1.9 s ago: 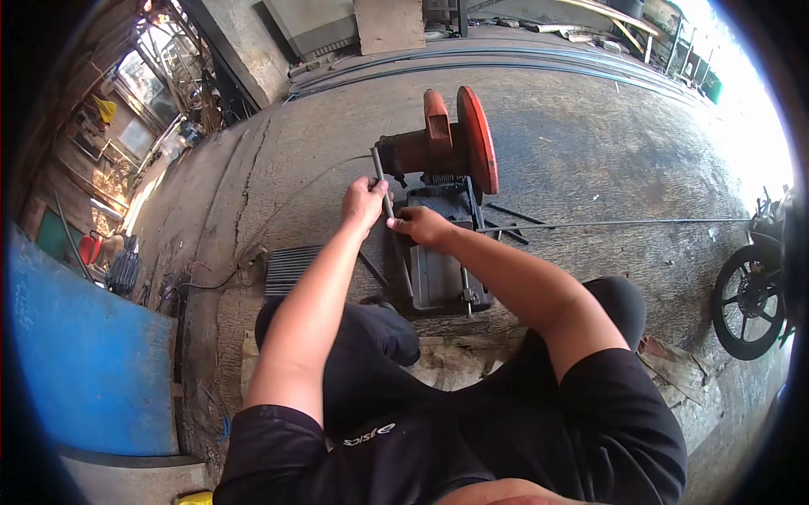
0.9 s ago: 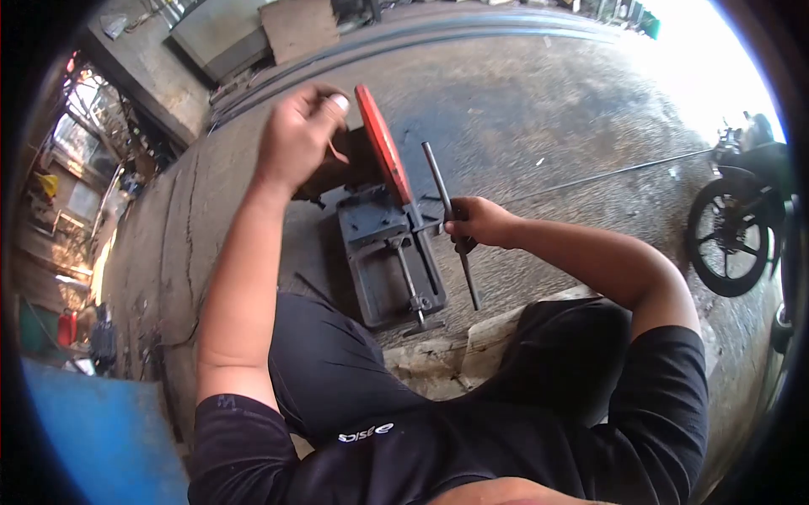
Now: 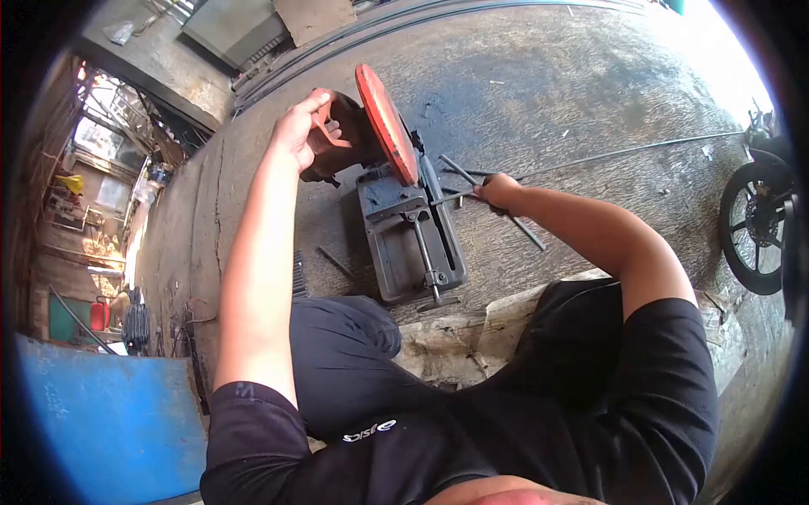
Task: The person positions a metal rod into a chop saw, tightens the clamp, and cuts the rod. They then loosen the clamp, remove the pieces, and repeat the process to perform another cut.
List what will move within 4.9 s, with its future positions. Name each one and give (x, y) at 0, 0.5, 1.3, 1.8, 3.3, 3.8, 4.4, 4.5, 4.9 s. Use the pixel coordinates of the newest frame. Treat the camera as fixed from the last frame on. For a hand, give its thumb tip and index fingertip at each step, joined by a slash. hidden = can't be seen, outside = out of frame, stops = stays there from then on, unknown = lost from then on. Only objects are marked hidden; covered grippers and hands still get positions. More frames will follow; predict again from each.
short metal rod: (494, 201) (450, 215) (446, 230) (443, 230) (451, 221) (448, 224) stops
right hand: (470, 185)/(482, 198) (445, 203)/(443, 209) (442, 212)/(441, 220) (434, 214)/(438, 219) stops

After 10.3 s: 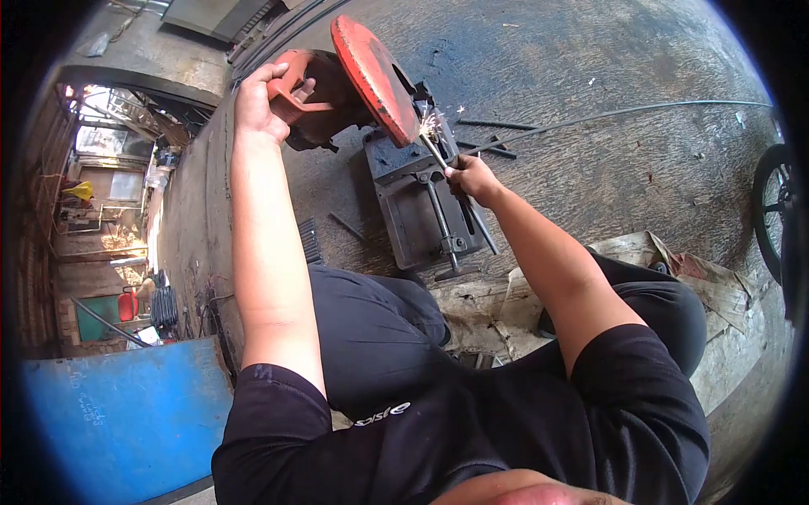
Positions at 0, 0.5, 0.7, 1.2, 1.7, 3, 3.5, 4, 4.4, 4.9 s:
short metal rod: (461, 191) (461, 191) (464, 189) (462, 191) (459, 190) (494, 115) stops
right hand: (444, 170)/(449, 176) (446, 168)/(445, 176) (446, 166)/(447, 173) (446, 164)/(446, 176) (445, 164)/(443, 178) (460, 117)/(463, 116) stops

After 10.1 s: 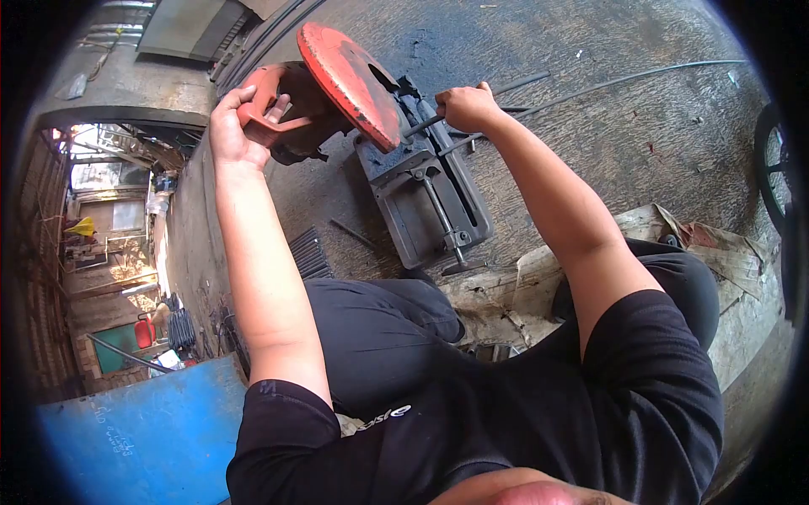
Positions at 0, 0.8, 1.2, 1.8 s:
short metal rod: (475, 101) (474, 95) (482, 107) (449, 107)
right hand: (444, 113)/(443, 110) (443, 108)/(439, 106) (450, 116)/(449, 114) (432, 89)/(433, 102)

